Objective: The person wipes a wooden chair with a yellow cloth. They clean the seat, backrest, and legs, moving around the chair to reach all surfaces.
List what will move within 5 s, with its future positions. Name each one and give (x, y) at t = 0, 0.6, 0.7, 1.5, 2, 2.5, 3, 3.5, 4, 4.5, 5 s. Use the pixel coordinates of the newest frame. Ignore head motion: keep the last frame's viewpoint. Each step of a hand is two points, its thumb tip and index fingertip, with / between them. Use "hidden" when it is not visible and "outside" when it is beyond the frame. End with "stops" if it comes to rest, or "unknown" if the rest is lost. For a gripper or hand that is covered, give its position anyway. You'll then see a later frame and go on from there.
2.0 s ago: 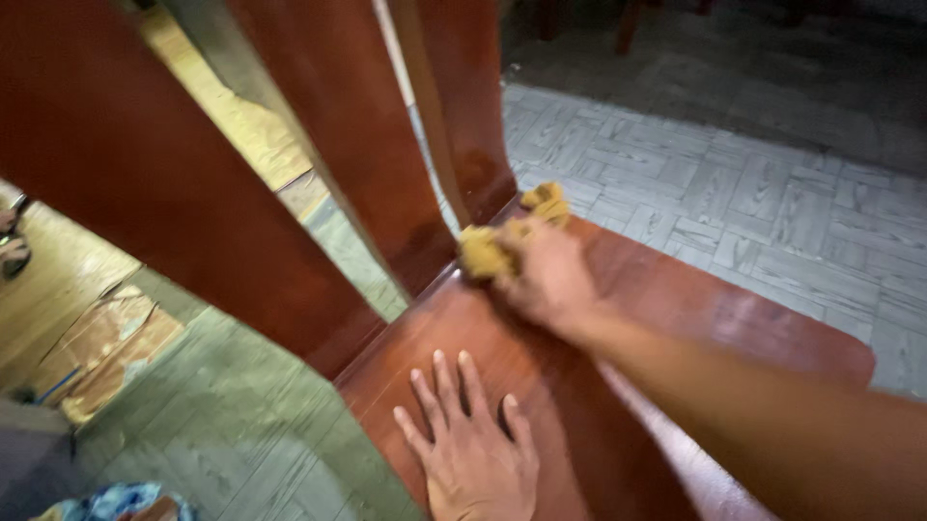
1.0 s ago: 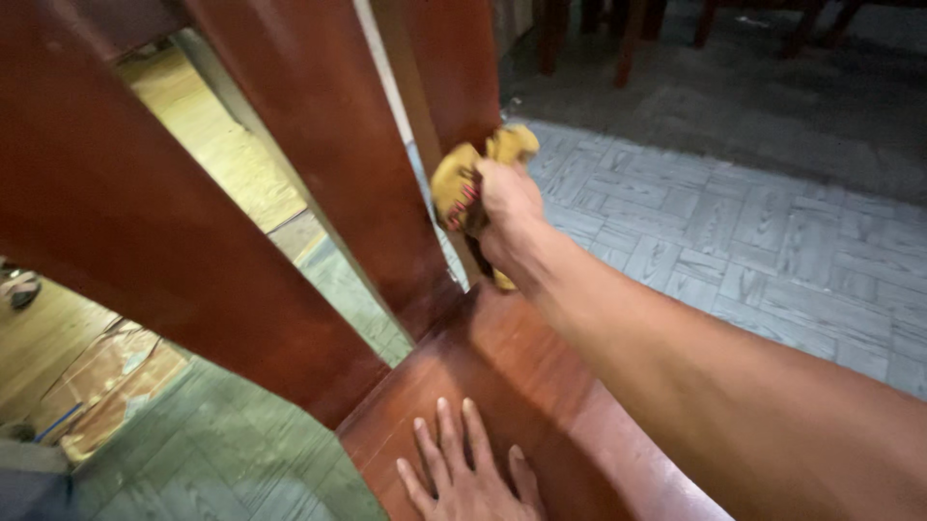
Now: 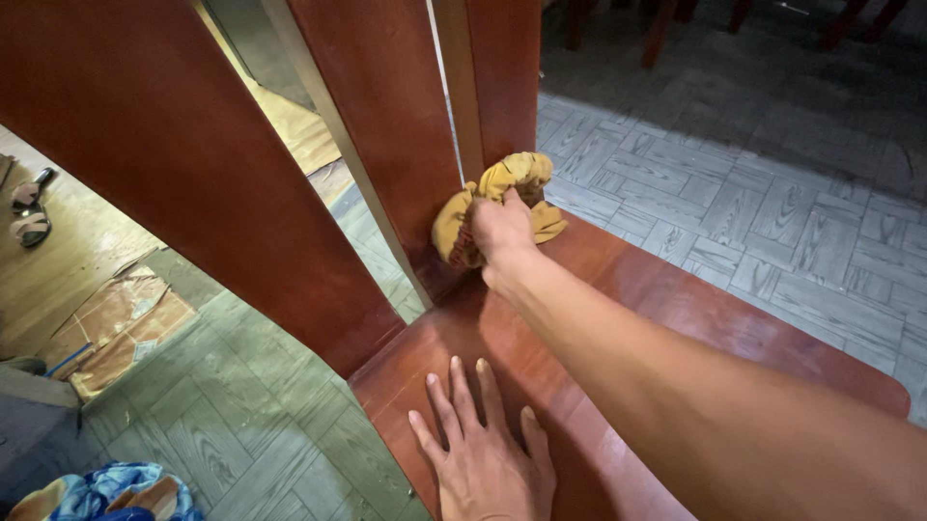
yellow cloth: (495, 205) (388, 38) (396, 46) (475, 261) (541, 337) (590, 277) (571, 362) (593, 403) (636, 358) (614, 439) (689, 349)
left hand: (526, 413)/(473, 360) (530, 420)/(477, 365) (531, 419)/(477, 363) (523, 418)/(473, 361) (525, 421)/(476, 361) (523, 415)/(473, 362) (515, 419)/(477, 360) (502, 411)/(470, 359) (506, 409)/(466, 364) stops
right hand: (477, 203)/(491, 180) (363, 33)/outside (356, 57)/outside (487, 286)/(485, 241) (535, 419)/(526, 340) (629, 307)/(621, 267) (578, 452)/(569, 401) (647, 476)/(615, 412) (667, 412)/(655, 363) outside/(644, 466) (758, 376)/(749, 333)

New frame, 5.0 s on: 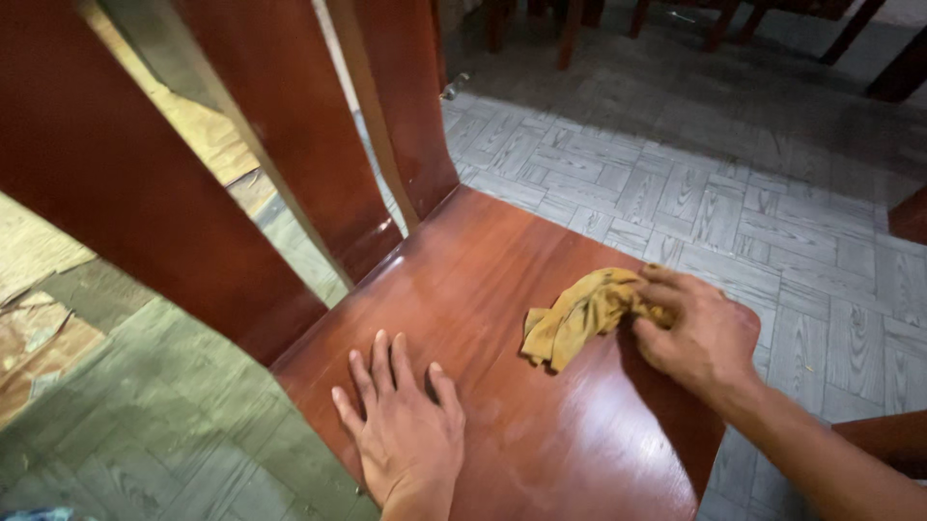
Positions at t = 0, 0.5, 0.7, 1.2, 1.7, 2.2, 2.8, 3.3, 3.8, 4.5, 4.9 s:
yellow cloth: (591, 308) (555, 300) (553, 304) (550, 282) (548, 279) (543, 285) (520, 348) (555, 250) (544, 270) (543, 315) (553, 343)
left hand: (433, 372)/(393, 333) (441, 368)/(401, 329) (442, 370)/(402, 328) (454, 349)/(411, 316) (456, 344)/(410, 312) (451, 348)/(403, 315) (446, 354)/(402, 327) (450, 354)/(407, 329) (446, 352)/(402, 327) (467, 376)/(415, 345) outside/(584, 486)
right hand: (644, 326)/(638, 290) (564, 319)/(543, 286) (567, 331)/(536, 294) (570, 317)/(540, 279) (568, 307)/(539, 272) (565, 308)/(535, 276) (543, 419)/(510, 376) (556, 284)/(549, 247) (528, 331)/(509, 281) (549, 392)/(533, 359) (549, 404)/(526, 364)

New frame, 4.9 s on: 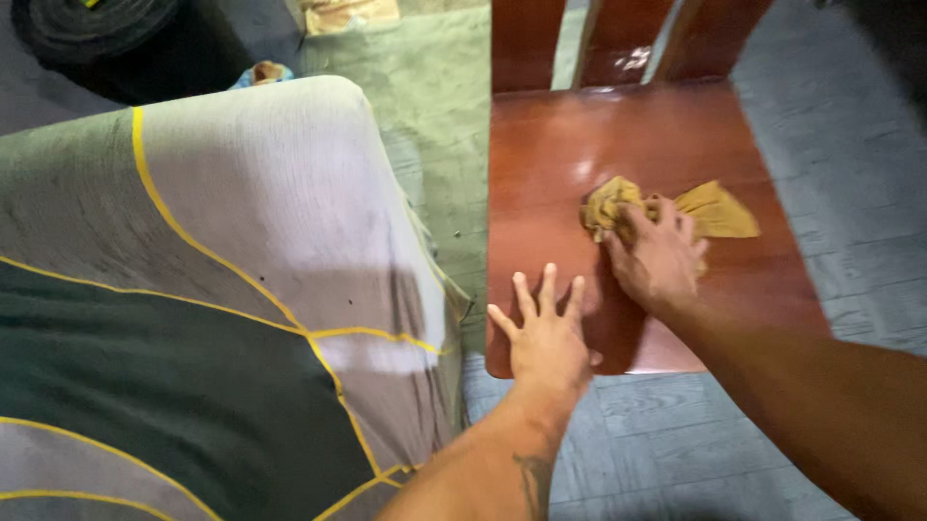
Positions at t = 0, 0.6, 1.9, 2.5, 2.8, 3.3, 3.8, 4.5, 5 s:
yellow cloth: (652, 213) (708, 216) outside outside hidden hidden outside outside outside
left hand: (596, 361)/(578, 278) (570, 338)/(570, 256) outside outside unknown
right hand: (609, 238)/(623, 208) (704, 243)/(733, 201) unknown

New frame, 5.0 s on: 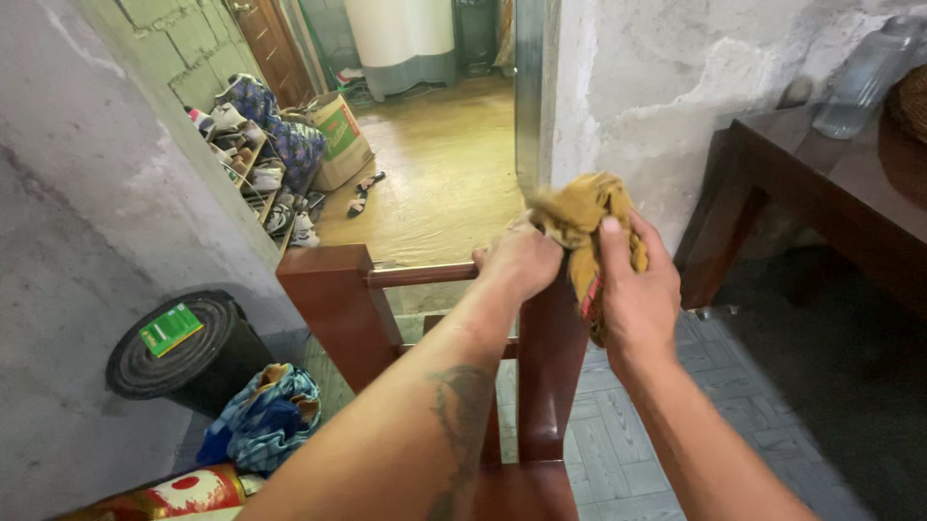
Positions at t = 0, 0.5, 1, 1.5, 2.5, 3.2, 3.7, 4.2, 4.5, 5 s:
yellow cloth: (589, 239) (587, 340) (587, 331) (581, 274) (579, 289) (552, 270) (552, 260) (399, 318) (415, 318) (399, 269)
left hand: (557, 225)/(534, 215) (556, 213)/(530, 218) (551, 218)/(531, 225) (539, 217)/(521, 213) (525, 224)/(511, 223) (366, 214)/(361, 202) (317, 249)/(300, 260) (309, 246)/(297, 251) (303, 252)/(293, 258) (295, 253)/(294, 261)
right hand: (612, 227)/(615, 216) (604, 318)/(589, 313) (585, 298)/(566, 307) (582, 234)/(561, 251) (599, 251)/(572, 266) (525, 252)/(547, 222) (521, 235)/(544, 218) (383, 302)/(391, 277) (415, 309)/(416, 289) (389, 234)/(403, 219)

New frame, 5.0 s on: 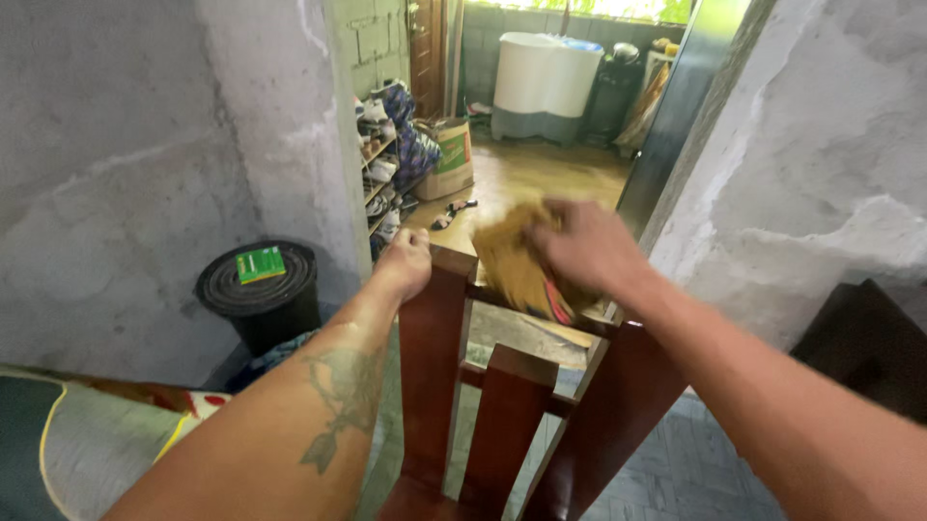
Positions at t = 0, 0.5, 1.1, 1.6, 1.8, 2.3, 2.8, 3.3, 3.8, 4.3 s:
yellow cloth: (524, 263) (431, 264) (403, 241) (430, 310) (416, 330) (397, 302) (399, 292) (386, 372) (404, 358) (444, 287)
left hand: (423, 227)/(414, 235) (374, 227)/(360, 246) (377, 228)/(337, 205) (427, 296)/(386, 289) (399, 320)/(385, 319) (371, 272)/(390, 271) (376, 260)/(399, 258) (365, 363)/(393, 363) (372, 346)/(393, 337) (458, 263)/(447, 273)
right hand: (531, 231)/(541, 224) (425, 251)/(433, 227) (490, 170)/(452, 182) (474, 253)/(469, 251) (469, 260)/(464, 248) (466, 273)/(474, 250) (459, 281)/(481, 244) (464, 280)/(481, 244) (461, 278)/(479, 245) (473, 260)/(472, 254)

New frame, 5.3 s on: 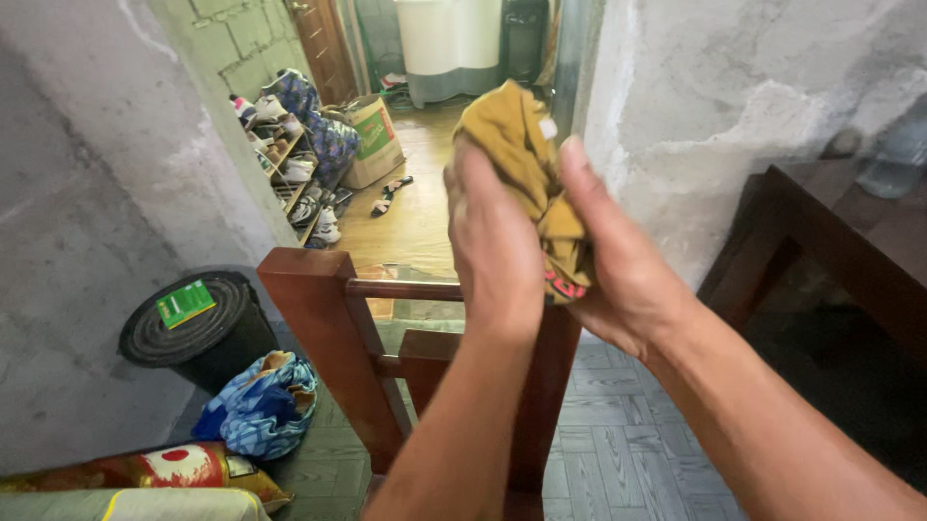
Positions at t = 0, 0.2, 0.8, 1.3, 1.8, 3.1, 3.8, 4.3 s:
yellow cloth: (529, 181) (590, 186) (566, 280) (540, 249) (558, 250) (455, 454) outside outside
wooden chair with slatted back: (449, 456) (449, 456) (449, 456) (449, 456) (440, 438) outside outside outside
left hand: (458, 131)/(499, 123) (529, 145)/(544, 178) (488, 226)/(478, 227) (493, 236)/(480, 236) (447, 275)/(444, 287) (294, 415)/(311, 414) unknown
right hand: (575, 163)/(506, 166) (571, 172)/(571, 158) (523, 284)/(544, 238) (515, 221)/(545, 237) (546, 209)/(530, 233) (416, 380)/(389, 401) unknown

